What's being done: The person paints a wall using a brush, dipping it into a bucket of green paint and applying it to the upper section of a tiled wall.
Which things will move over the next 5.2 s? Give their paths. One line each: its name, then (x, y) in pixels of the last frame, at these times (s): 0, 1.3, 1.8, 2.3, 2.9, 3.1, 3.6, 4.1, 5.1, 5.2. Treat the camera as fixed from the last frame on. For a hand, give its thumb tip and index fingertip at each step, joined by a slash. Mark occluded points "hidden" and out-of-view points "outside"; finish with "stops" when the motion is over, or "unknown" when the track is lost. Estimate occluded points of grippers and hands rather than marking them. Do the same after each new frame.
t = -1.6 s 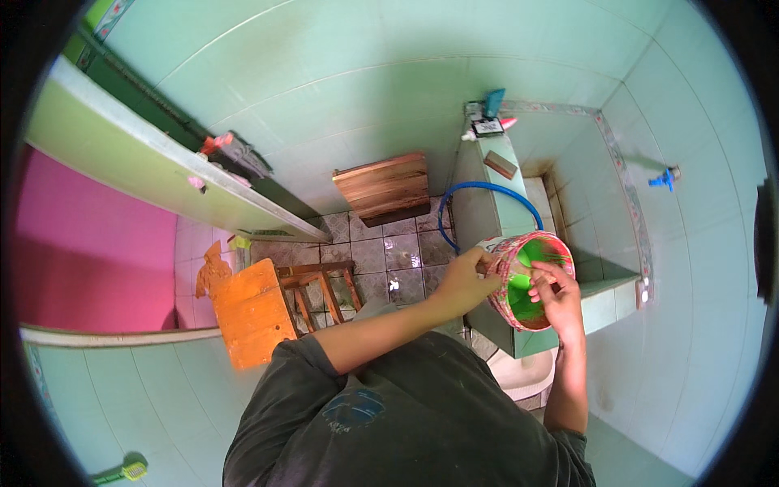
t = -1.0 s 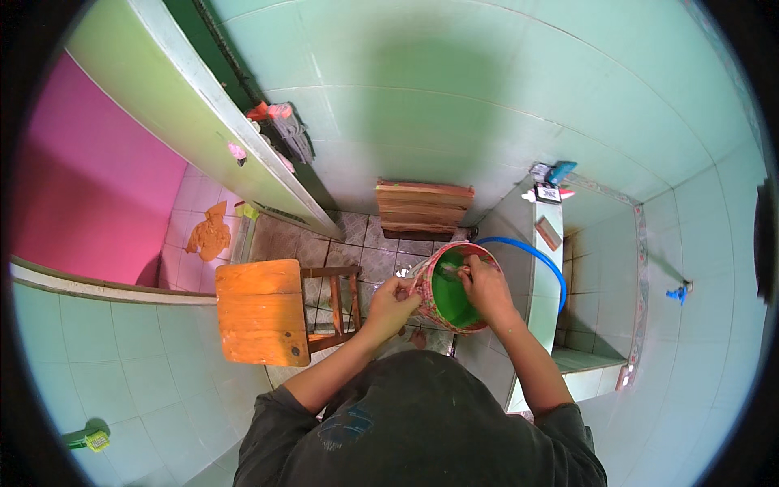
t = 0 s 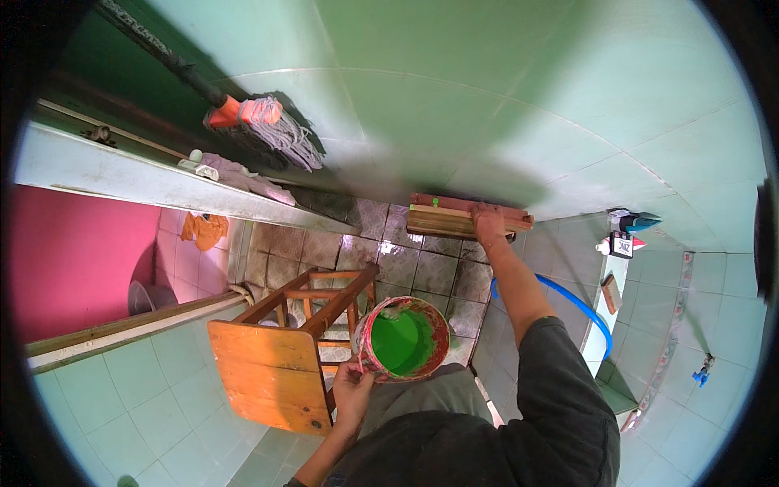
red patterned paint bucket: (403, 340) (405, 334) (414, 331) (433, 331) (442, 329) (443, 326) (425, 290) (424, 247) (456, 213) (456, 217)
wooden-handled paintbrush: (393, 310) (405, 310) (418, 308) (437, 306) (450, 305) (447, 292) (440, 274) (439, 220) (479, 222) (477, 222)
small brown wooden stool: (466, 218) (499, 336) (517, 361) (514, 358) outside stops
left hand: (371, 370)/(365, 367) (366, 356)/(360, 355) (373, 348)/(367, 348) (390, 344)/(383, 344) (403, 347)/(395, 340) (400, 344)/(390, 338) (386, 314)/(375, 308) (388, 282)/(374, 273) (409, 216)/(400, 212) (409, 218)/(399, 216)
right hand: (478, 217)/(477, 206) (492, 352)/(503, 341) (507, 373)/(518, 364) (509, 369)/(516, 365) (473, 312)/(468, 297) (475, 301)/(471, 289) (456, 279)/(462, 272) (462, 235)/(460, 218) (509, 215)/(497, 218) (508, 217)/(495, 218)

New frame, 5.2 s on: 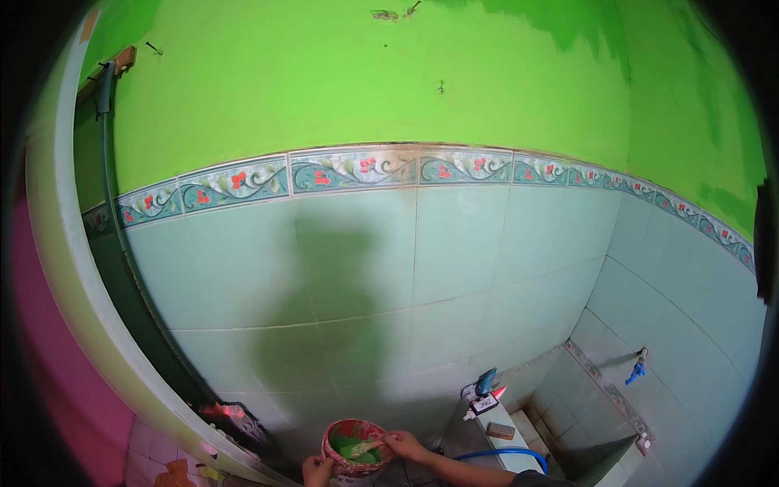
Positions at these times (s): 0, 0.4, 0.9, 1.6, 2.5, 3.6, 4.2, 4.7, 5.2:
red patterned paint bucket: (357, 449) (358, 452) (361, 448) (355, 451) (348, 464) (342, 462) (346, 460) (338, 460) (344, 461)
wooden-handled paintbrush: (366, 447) (370, 447) (373, 440) (399, 371) (482, 107) (482, 113) (486, 45) (495, 5) (493, 133)
left hand: (329, 457)/(325, 459) (330, 459)/(326, 461) (333, 459)/(331, 458) (329, 464)/(327, 464) (324, 471)/(321, 474) stops
right hand: (381, 437)/(377, 441) (385, 441)/(379, 443) (395, 435)/(388, 436) (436, 373)/(423, 376) (513, 87)/(511, 102) (501, 111)/(503, 120) (505, 49)/(507, 57) (513, 11)/(512, 19) (514, 133)/(515, 142)

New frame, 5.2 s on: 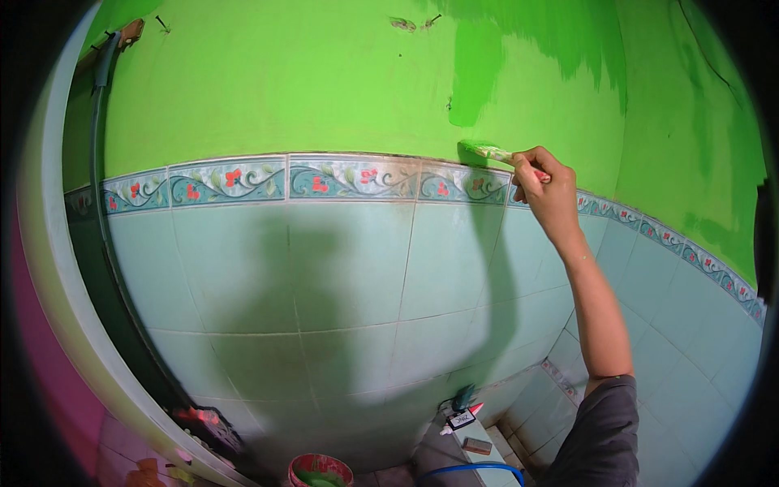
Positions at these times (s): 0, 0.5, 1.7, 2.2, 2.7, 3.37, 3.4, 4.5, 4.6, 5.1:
red patterned paint bucket: (320, 472) (318, 475) (314, 479) (312, 480) (308, 484) (309, 484) (309, 484) (306, 479) (307, 482) outside
wooden-handled paintbrush: (497, 155) (485, 56) (429, 129) (425, 32) (386, 116) (376, 118) (379, 113) (416, 47) (420, 71) (380, 61)
left hand: (302, 485)/outside outside outside stops
right hand: (518, 157)/(517, 166) (503, 42)/(504, 53) (450, 130)/(459, 137) (440, 14)/(445, 30) (409, 117)/(424, 124) (393, 122)/(405, 128) (400, 111)/(411, 118) (438, 54)/(443, 62) (436, 76)/(440, 85) (431, 58)/(424, 58)

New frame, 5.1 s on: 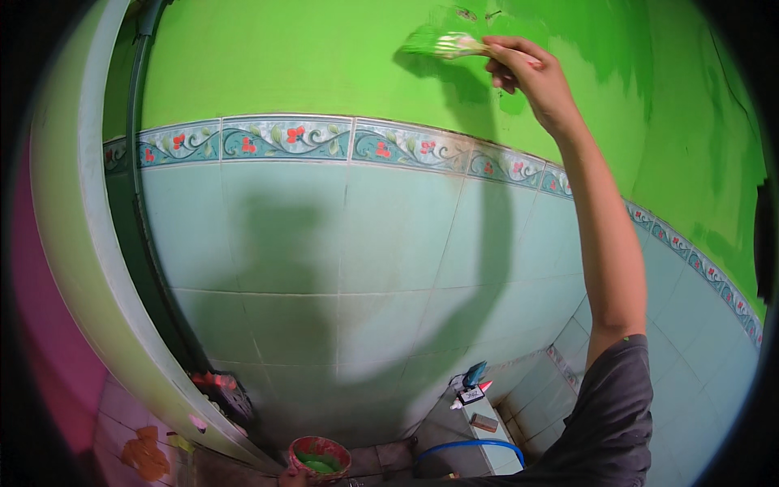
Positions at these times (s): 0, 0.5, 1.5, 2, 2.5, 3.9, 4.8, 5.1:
wooden-handled paintbrush: (455, 46) (552, 103) (549, 131) (548, 142) (550, 113) (432, 57) (323, 3) outside
right hand: (503, 52)/(493, 51) (567, 99)/(564, 101) (319, 29)/(325, 36) (576, 150)/(571, 160) (558, 110)/(561, 121) (470, 46)/(461, 60) (251, 9)/(264, 12) outside

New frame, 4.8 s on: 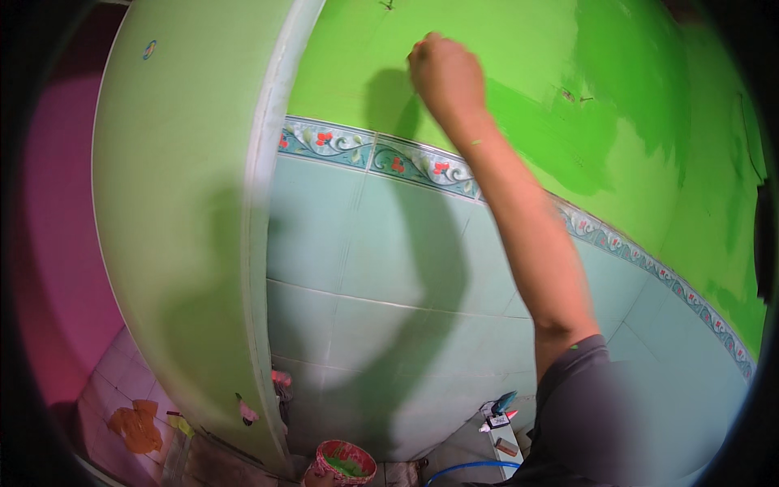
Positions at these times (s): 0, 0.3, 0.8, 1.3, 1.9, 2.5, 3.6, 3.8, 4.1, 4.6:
wooden-handled paintbrush: (478, 61) (449, 38) (512, 80) (475, 34) (540, 79) (446, 86) (489, 32) (455, 102) (499, 55) (505, 149)
right hand: (431, 46)/(437, 52) (485, 50)/(484, 48) (545, 107)/(540, 95) (502, 56)/(503, 65) (564, 90)/(566, 93) (460, 75)/(470, 68) (506, 39)/(512, 43) (473, 115)/(482, 118) (528, 61)/(535, 68) (528, 135)/(528, 132)

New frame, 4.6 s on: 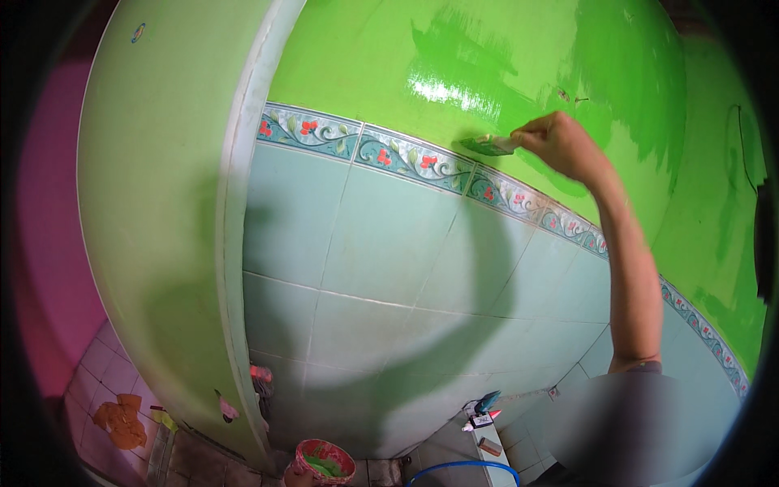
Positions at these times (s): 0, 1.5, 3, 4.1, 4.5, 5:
red patterned paint bucket: (324, 464) (328, 460) (342, 446) (323, 447) (326, 443) (331, 435)
wooden-handled paintbrush: (497, 145) (513, 110) (342, 444) (342, 436) (349, 430) (347, 425)
left hand: (310, 467)/(304, 463) (315, 460)/(312, 460) (318, 462)/(314, 458) (303, 463)/(295, 463) (304, 460)/(297, 460) (308, 451)/(302, 451)
right hand: (522, 132)/(521, 129) (535, 130)/(536, 138) (357, 445)/(350, 444) (369, 421)/(372, 433) (381, 422)/(378, 430) (373, 432)/(366, 423)

